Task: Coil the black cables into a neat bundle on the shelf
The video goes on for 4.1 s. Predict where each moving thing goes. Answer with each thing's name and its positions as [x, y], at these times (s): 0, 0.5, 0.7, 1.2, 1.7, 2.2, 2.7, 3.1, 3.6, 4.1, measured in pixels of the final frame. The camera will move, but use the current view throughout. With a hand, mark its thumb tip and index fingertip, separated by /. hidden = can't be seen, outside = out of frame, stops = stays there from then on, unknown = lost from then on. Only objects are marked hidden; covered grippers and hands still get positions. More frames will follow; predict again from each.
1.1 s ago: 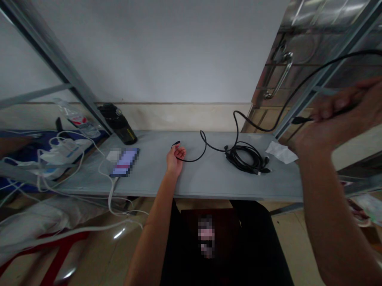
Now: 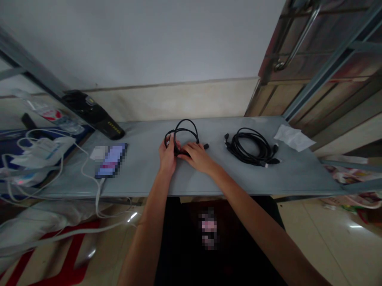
left hand: [172, 133]/[176, 140] [172, 135]/[175, 142] [176, 137]/[174, 138] [180, 142]/[175, 139] [176, 144]/[170, 137] [176, 144]/[172, 138] [165, 143]/[166, 135] [186, 150]/[192, 150] stops
right hand: [178, 157]/[181, 153] [179, 160]/[181, 153] [182, 155]/[181, 152] [201, 148]/[192, 145] [200, 148]/[192, 146] [201, 143]/[194, 142] [197, 145]/[194, 143] [198, 145]/[194, 145] [221, 152]/[219, 146] [236, 159]/[239, 154]

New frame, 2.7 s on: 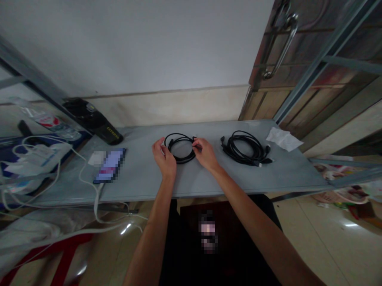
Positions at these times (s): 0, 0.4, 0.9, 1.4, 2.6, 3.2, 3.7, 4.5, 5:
black cable: [245, 148] [245, 148] [245, 148] [246, 145] hidden [192, 140] [191, 138] [248, 113] [247, 131]
left hand: [165, 147]/[165, 140] [184, 153]/[190, 153] [185, 154]/[191, 153] [186, 154]/[191, 153] [186, 150]/[188, 151] [177, 140]/[182, 147] stops
right hand: [195, 149]/[192, 147] [195, 149]/[192, 148] [218, 154]/[216, 148] [232, 160]/[235, 156] unknown

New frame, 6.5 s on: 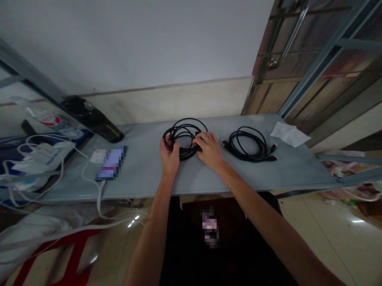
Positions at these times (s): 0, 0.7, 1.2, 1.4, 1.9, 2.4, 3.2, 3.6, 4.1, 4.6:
black cable: [184, 149] [180, 147] [183, 146] [186, 144] [180, 142] [181, 141] stops
black cable: [185, 136] [180, 143] [182, 142] [186, 140] [181, 139] [181, 139] [182, 138] [181, 138] [181, 138] hidden
black cable: [248, 143] [248, 143] [248, 143] [248, 143] [248, 143] [248, 143] [253, 140] [261, 138] [283, 77] [184, 142]
left hand: [177, 140]/[172, 136] [170, 144]/[161, 138] [172, 145]/[167, 135] [188, 145]/[185, 136] [193, 154]/[198, 147] [194, 153]/[197, 146] [196, 149]/[195, 150] [191, 145]/[190, 149] [188, 144]/[189, 152] [192, 148]/[187, 142]
right hand: [199, 147]/[192, 146] [202, 151]/[191, 144] [203, 150]/[192, 136] [202, 150]/[191, 135] [202, 144]/[194, 135] [222, 148]/[229, 134] [241, 150]/[242, 154] [256, 145]/[254, 150] [332, 62]/[295, 92] unknown

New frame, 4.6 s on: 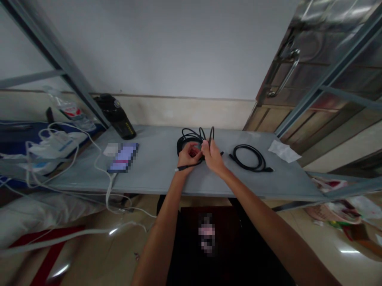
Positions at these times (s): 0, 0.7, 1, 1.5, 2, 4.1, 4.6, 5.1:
black cable: [200, 145] [200, 148] [201, 148] [208, 141] [206, 140] [284, 118] [272, 118] [201, 132]
left hand: [203, 152]/[198, 146] [199, 155]/[199, 150] [201, 155]/[200, 150] [201, 153]/[202, 151] [199, 145]/[200, 149] [169, 139]/[185, 146] [178, 140]/[193, 149] [184, 140]/[193, 146]

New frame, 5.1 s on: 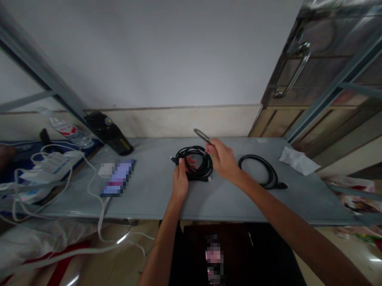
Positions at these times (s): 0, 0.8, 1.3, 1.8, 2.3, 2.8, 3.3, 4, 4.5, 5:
black cable: [195, 164] [193, 159] [193, 161] [199, 161] [201, 164] [204, 166] stops
black cable: [198, 153] [193, 154] [192, 159] [197, 158] [199, 162] [203, 165] [204, 164] hidden hidden hidden
black cable: [260, 171] [260, 171] [260, 171] [260, 171] [260, 171] [260, 171] [260, 171] [235, 121] [201, 140] [201, 138]
left hand: [181, 159]/[193, 162] [185, 160]/[188, 161] [185, 163]/[174, 158] [193, 152]/[186, 147] [197, 154]/[196, 147] [199, 154]/[198, 148] [197, 152]/[197, 148] [196, 153]/[201, 154] [192, 148]/[197, 151] [185, 142]/[189, 144]
right hand: [208, 148]/[203, 148] [189, 181]/[190, 168] [189, 182]/[194, 174] [202, 154]/[203, 145] [207, 151]/[205, 148] [210, 146]/[210, 149] [243, 176]/[253, 166] [219, 136]/[219, 140] [192, 155]/[194, 152] [196, 150]/[196, 151]

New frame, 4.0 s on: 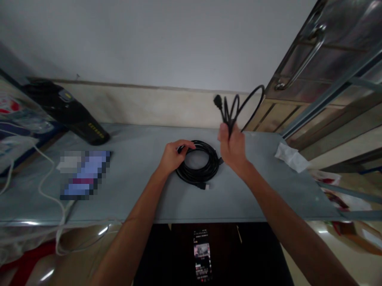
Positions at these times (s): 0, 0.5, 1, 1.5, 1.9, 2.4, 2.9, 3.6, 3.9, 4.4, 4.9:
black cable: [239, 111] [197, 131] [198, 129] [196, 133] [212, 123] [214, 121] [182, 130] [174, 137] [178, 142] [188, 143] [181, 137]
left hand: [189, 146]/[195, 148] [185, 141]/[191, 145] [176, 133]/[181, 135] [159, 132]/[164, 129] [152, 134]/[159, 126] [151, 134]/[156, 127] [156, 126]/[168, 126] [148, 128]/[156, 135] [147, 127]/[152, 146] [180, 134]/[182, 134] [172, 131]/[175, 132]
right hand: [220, 127]/[218, 132] [185, 149]/[186, 145] [189, 143]/[190, 144] [254, 117]/[242, 120] [284, 127]/[272, 127] [285, 123]/[265, 120] [193, 146]/[186, 140] [194, 146]/[188, 138] [193, 145]/[191, 130] [199, 140]/[196, 127] [199, 139]/[196, 131]

